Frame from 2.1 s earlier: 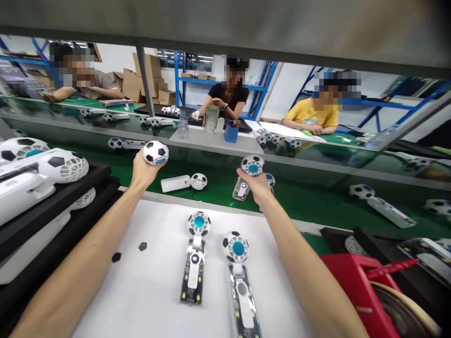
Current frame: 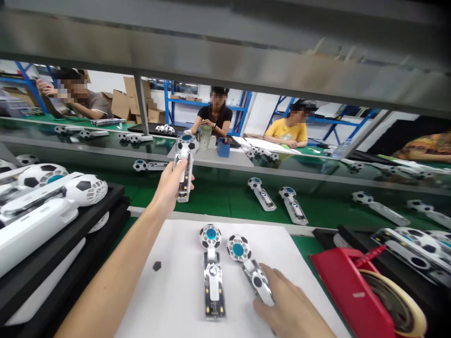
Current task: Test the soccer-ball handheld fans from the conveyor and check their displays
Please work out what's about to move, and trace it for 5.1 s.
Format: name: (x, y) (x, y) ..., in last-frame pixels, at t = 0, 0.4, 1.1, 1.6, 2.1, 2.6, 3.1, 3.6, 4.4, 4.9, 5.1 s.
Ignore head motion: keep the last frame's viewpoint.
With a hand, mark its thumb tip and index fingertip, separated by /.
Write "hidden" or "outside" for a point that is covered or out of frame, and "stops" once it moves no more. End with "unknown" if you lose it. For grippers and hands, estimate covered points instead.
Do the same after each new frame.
soccer-ball handheld fan: (252, 272) (250, 282) (257, 281) (248, 279) (246, 272) (246, 267) stops
soccer-ball handheld fan: (185, 167) (143, 162) (155, 164) (175, 149) (188, 152) (164, 146) (156, 133) (160, 129) (218, 169) (239, 183) (251, 195)
soccer-ball handheld fan: (149, 165) (149, 165) hidden hidden hidden hidden hidden (205, 173) (355, 256) (396, 323) outside
left hand: (188, 161)/(187, 169) (174, 152)/(176, 158) (174, 154)/(175, 151) (192, 172)/(186, 136) (197, 177)/(188, 133) (183, 167)/(175, 136) (174, 157)/(170, 140) (190, 164)/(188, 144) unknown
right hand: (261, 300)/(258, 266) (254, 286)/(253, 272) (267, 295)/(260, 270) (255, 291)/(243, 270) (253, 285)/(244, 265) (210, 186)/(213, 182) unknown

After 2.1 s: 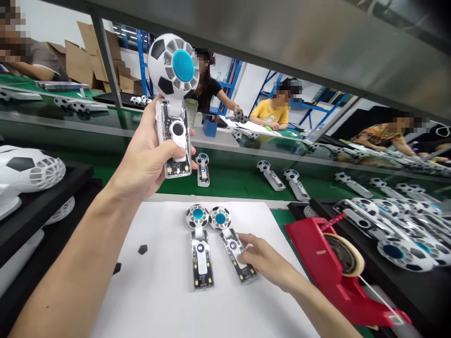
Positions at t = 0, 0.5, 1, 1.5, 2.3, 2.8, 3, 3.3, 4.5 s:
soccer-ball handheld fan: (174, 111) (137, 99) (121, 72) (121, 45) (215, 137) (236, 158) (247, 172) (255, 182) (255, 182)
soccer-ball handheld fan: hidden hidden hidden (195, 152) (335, 226) (351, 273) (357, 291) (368, 299) (439, 336)
left hand: (185, 151)/(172, 93) (168, 139)/(154, 96) (155, 125)/(148, 102) (177, 132)/(174, 106) unknown
right hand: (240, 255)/(231, 238) (198, 165)/(200, 161) unknown

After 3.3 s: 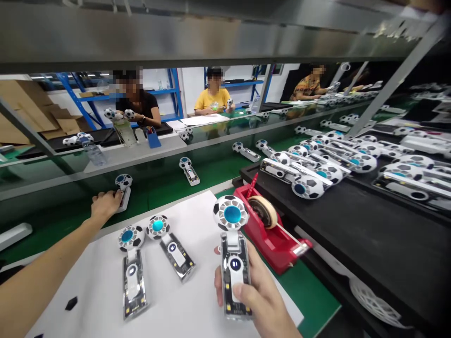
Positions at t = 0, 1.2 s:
soccer-ball handheld fan: (233, 253) (204, 263)
left hand: (126, 190)/(124, 192) (214, 243)/(212, 239)
right hand: (233, 276)/(227, 237) (199, 302)/(203, 231)

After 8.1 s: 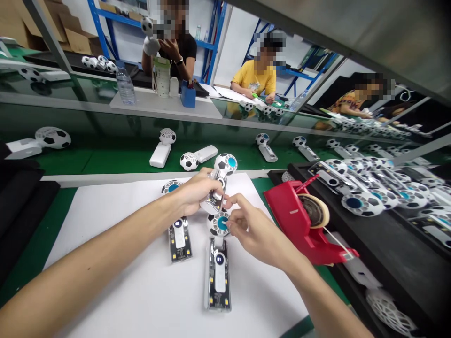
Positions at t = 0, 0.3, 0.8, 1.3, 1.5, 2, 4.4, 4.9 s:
soccer-ball handheld fan: (218, 183) (216, 184) (215, 185) (217, 177) (256, 174) (316, 215) hidden outside
soccer-ball handheld fan: (39, 143) (39, 143) (39, 143) (39, 143) (39, 143) (39, 143) (220, 131) (180, 138)
left hand: (223, 194)/(222, 175) (222, 193)/(220, 177) (221, 194)/(221, 177) (224, 191)/(219, 168) (249, 202)/(241, 162) (267, 243)/(278, 179) (286, 118)/(262, 96) unknown
right hand: (232, 222)/(226, 212) (231, 223)/(227, 216) (230, 222)/(225, 215) (222, 216)/(228, 209) (253, 186)/(243, 178) (269, 178)/(261, 188) unknown

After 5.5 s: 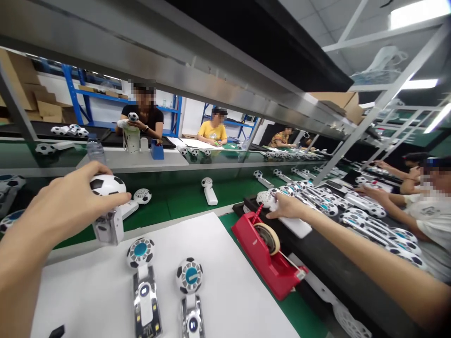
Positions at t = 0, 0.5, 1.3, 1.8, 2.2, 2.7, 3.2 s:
soccer-ball handheld fan: (262, 179) (237, 174) (195, 164) (205, 162) (197, 167) (182, 171) (173, 172)
soccer-ball handheld fan: (283, 212) (270, 212) stops
soccer-ball handheld fan: (109, 208) (120, 243) (130, 241) (99, 228) (125, 183) (130, 188) (140, 177)
left hand: (125, 187)/(107, 177) (138, 215)/(124, 203) (138, 249)/(141, 222) (128, 210)/(121, 212) (138, 180)/(136, 171) (124, 181)/(140, 165) (144, 193)/(131, 159)
right hand: (269, 208)/(273, 204) (239, 177)/(242, 174) (197, 163)/(192, 166) (210, 163)/(201, 156) (198, 170)/(192, 159) (189, 174)/(174, 164) (166, 191)/(166, 160)

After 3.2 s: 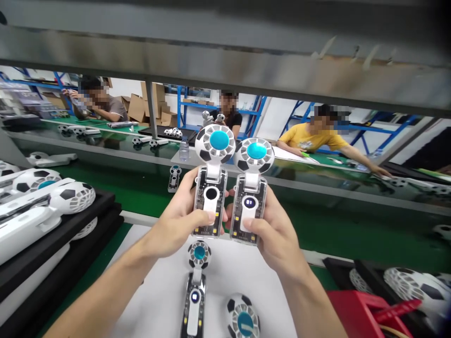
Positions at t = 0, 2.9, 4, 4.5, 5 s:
soccer-ball handheld fan: (250, 191) hidden hidden hidden (329, 190)
soccer-ball handheld fan: (212, 182) (177, 199) (244, 215) stops
soccer-ball handheld fan: (210, 217) (210, 217) (210, 217) (278, 246) (347, 276)
soccer-ball handheld fan: (152, 199) (152, 199) (297, 213) (321, 228) (378, 265)
left hand: (218, 212)/(212, 170) (182, 189)/(179, 192) (284, 217)/(279, 209) unknown

